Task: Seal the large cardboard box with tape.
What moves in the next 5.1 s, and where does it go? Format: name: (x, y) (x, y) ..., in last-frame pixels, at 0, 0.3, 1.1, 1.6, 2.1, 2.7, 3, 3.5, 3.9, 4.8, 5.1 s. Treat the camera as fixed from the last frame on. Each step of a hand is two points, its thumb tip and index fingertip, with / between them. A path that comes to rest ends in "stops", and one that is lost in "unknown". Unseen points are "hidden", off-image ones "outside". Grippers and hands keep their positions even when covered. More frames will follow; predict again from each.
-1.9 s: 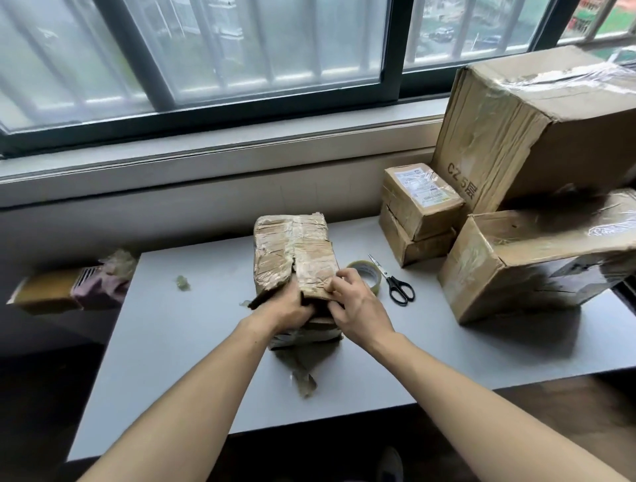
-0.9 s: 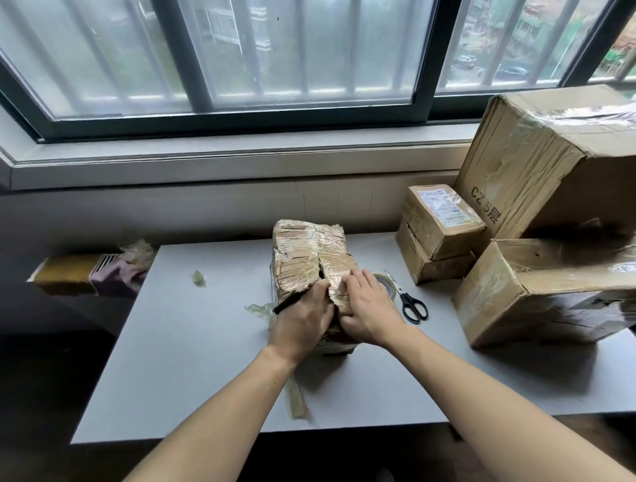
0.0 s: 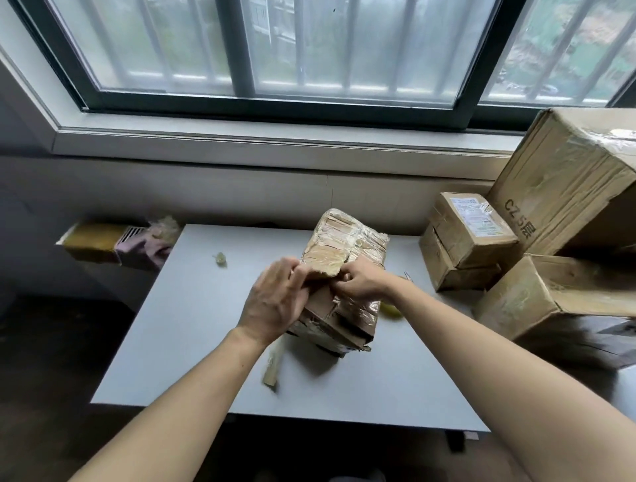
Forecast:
worn taped cardboard box: (338, 278) (336, 281) (336, 281) (356, 289) (361, 264) (340, 288) (338, 286) stops
left hand: (304, 289)/(308, 268) (299, 293)/(311, 284) (298, 321)/(315, 284) (347, 345)/(346, 281) (352, 302)/(347, 259) (341, 330)/(328, 274) (338, 327)/(322, 265) (330, 321)/(325, 272) (333, 326)/(329, 279) (345, 317)/(344, 294) (339, 278)/(332, 293)
right hand: (335, 284)/(336, 288) (344, 283)/(341, 292) (330, 285)/(330, 280) (352, 293)/(352, 294) (360, 257)/(360, 265) (335, 280)/(342, 288) (328, 280)/(333, 284) (328, 294)/(341, 287) (349, 280)/(344, 285) (348, 301)/(379, 270) (364, 288)/(369, 279)

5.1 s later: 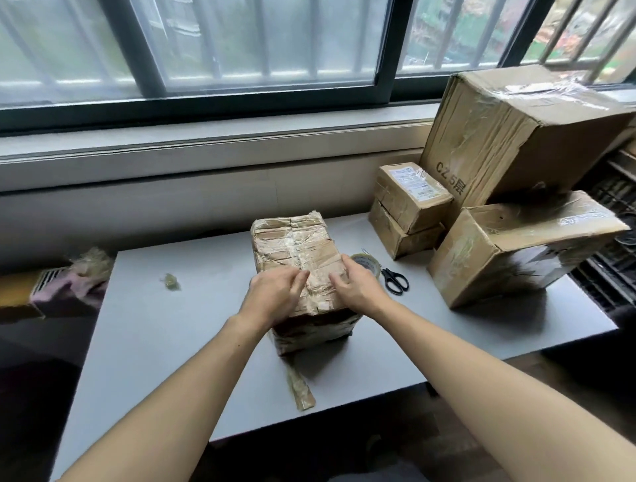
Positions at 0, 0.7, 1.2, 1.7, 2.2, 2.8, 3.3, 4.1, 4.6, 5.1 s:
worn taped cardboard box: (302, 280) (304, 276) (310, 275) (308, 286) (308, 286) (308, 286) (302, 284) (266, 287) stops
yellowish roll of packing tape: (365, 267) (379, 250) (386, 183) (332, 213) (331, 269) (407, 239) (387, 217) (351, 225) (329, 236) (325, 238)
left hand: (305, 271)/(301, 287) (327, 251)/(325, 249) (330, 227)/(321, 217) (308, 205)/(309, 205) (287, 207)/(290, 210) (294, 201)/(278, 182) (279, 225)/(272, 216) (206, 270)/(188, 276) (279, 221)/(281, 224) (265, 236)/(266, 253)
right hand: (331, 274)/(334, 264) (352, 276)/(351, 269) (348, 214)/(345, 208) (318, 243)/(308, 224) (314, 248)/(322, 264) (365, 226)/(367, 236) (358, 226)/(362, 236) (318, 223)/(325, 232) (300, 226)/(305, 235) (307, 221)/(324, 239)

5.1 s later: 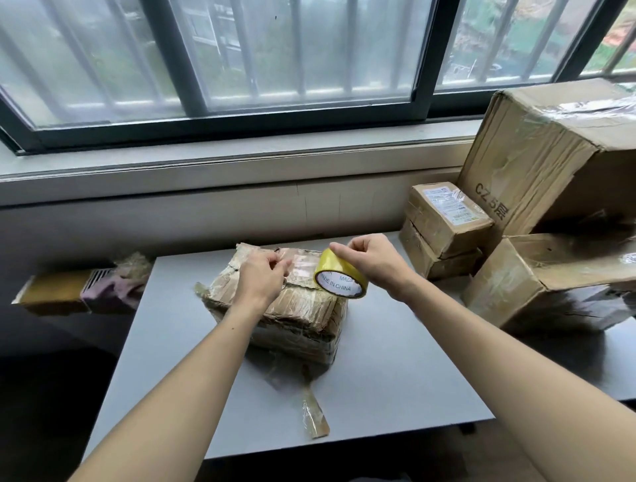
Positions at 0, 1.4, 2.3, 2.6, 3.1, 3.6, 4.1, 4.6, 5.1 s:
worn taped cardboard box: (280, 303) (280, 303) (280, 300) (287, 295) (289, 296) (290, 294) (294, 292) (332, 274) (303, 294)
yellowish roll of packing tape: (341, 274) (347, 275) (361, 295) (367, 296) (366, 300) (366, 316) (365, 316) (358, 241) (284, 250)
left hand: (288, 256)/(288, 272) (287, 278)/(280, 273) (295, 280)/(290, 273) (350, 280)/(346, 262) (346, 319)/(323, 271) (335, 315)/(314, 277) (346, 297)/(310, 280) (303, 231)/(295, 255) (267, 267)/(271, 252)
right hand: (330, 245)/(346, 264) (326, 246)/(348, 264) (345, 269)/(366, 286) (347, 265)/(364, 282) (357, 271)/(384, 296) (357, 298)/(384, 319) (363, 292)/(378, 319) (359, 208)/(380, 236) (275, 213)/(295, 241)

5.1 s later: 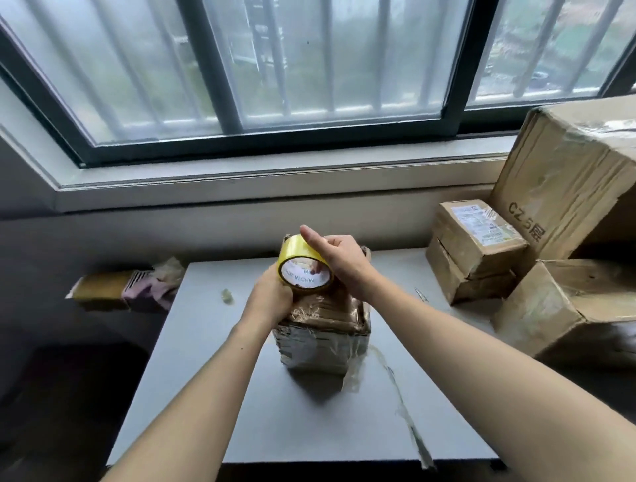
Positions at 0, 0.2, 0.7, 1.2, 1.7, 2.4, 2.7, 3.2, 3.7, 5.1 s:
worn taped cardboard box: (322, 308) (320, 311) (321, 304) (325, 301) (320, 302) (323, 303) (323, 301) (323, 302) (317, 300) (254, 302)
yellowish roll of packing tape: (305, 264) (300, 266) (386, 297) (393, 299) (384, 282) (387, 282) (386, 282) (388, 282) (388, 275) (271, 261)
crumpled strip of old tape: (400, 405) (400, 405) (400, 405) (400, 405) (400, 405) (441, 365) (446, 367) (443, 341) stops
left hand: (288, 279)/(294, 265) (280, 284)/(289, 278) (291, 267)/(293, 250) (397, 287)/(379, 260) (381, 280)/(363, 265) (387, 281)/(364, 267) (385, 281)/(364, 266) (386, 279)/(365, 264) (361, 294)/(358, 264) (236, 246)/(217, 247)
right hand: (298, 228)/(316, 256) (291, 230)/(321, 254) (369, 270)/(399, 292) (381, 264)/(400, 286) (379, 331)/(379, 321) (449, 322)/(456, 344) (443, 324)/(453, 337) (426, 289)/(423, 301) (369, 244)/(389, 261) (281, 232)/(272, 259)

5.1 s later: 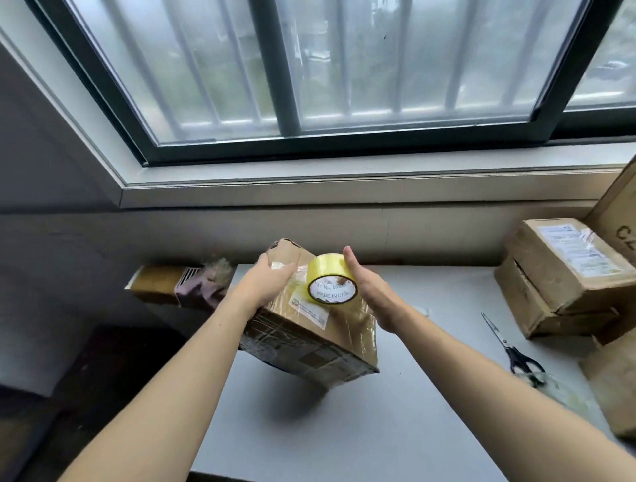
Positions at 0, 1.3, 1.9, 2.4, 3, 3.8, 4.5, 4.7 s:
worn taped cardboard box: (310, 320) (349, 327) (356, 325) (354, 326) (356, 319) (357, 318) (360, 316) (368, 317)
yellowish roll of packing tape: (331, 279) (325, 304) (389, 301) (383, 297) (436, 294) (456, 306) (449, 317) (450, 301)
left hand: (295, 260)/(273, 257) (307, 290)/(299, 280) (310, 283)/(301, 281) (357, 272)/(353, 283) (372, 270)/(361, 281) (408, 271)/(389, 283) (406, 276)/(393, 273) (396, 260)/(393, 263)
right hand: (345, 249)/(332, 276) (318, 275)/(331, 297) (367, 274)/(393, 283) (385, 262)/(411, 287) (421, 263)/(449, 280) (453, 279)/(477, 291) (456, 289)/(472, 310) (452, 270)/(478, 287)

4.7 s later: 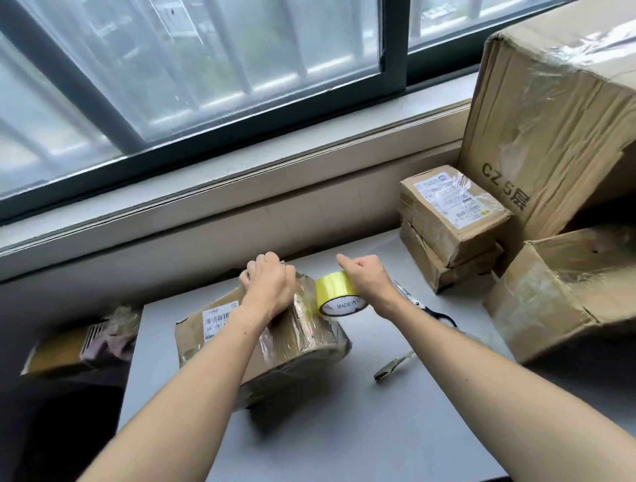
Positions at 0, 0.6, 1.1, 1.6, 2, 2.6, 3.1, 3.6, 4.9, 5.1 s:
worn taped cardboard box: (263, 338) (255, 340) (238, 355) (232, 350) (244, 350) (231, 341) (243, 338) (247, 348) (285, 348) (291, 342)
yellowish roll of packing tape: (341, 294) (223, 304) (181, 319) (224, 303) (225, 301) (288, 313) (271, 310) (199, 333) (255, 341) (257, 343)
left hand: (280, 266)/(278, 270) (208, 271)/(216, 276) (196, 291)/(197, 290) (184, 272)/(196, 277) (226, 288)/(222, 293) (274, 268)/(254, 261) (236, 262)/(232, 270) (206, 286)/(205, 301) (217, 321)/(208, 313) (227, 314)/(229, 322)
right hand: (338, 258)/(361, 272) (198, 256)/(246, 280) (159, 277)/(205, 299) (198, 254)/(232, 272) (212, 252)/(251, 276) (282, 271)/(307, 297) (264, 265)/(296, 288) (187, 285)/(221, 315) (218, 318)/(256, 327) (224, 312)/(259, 323)

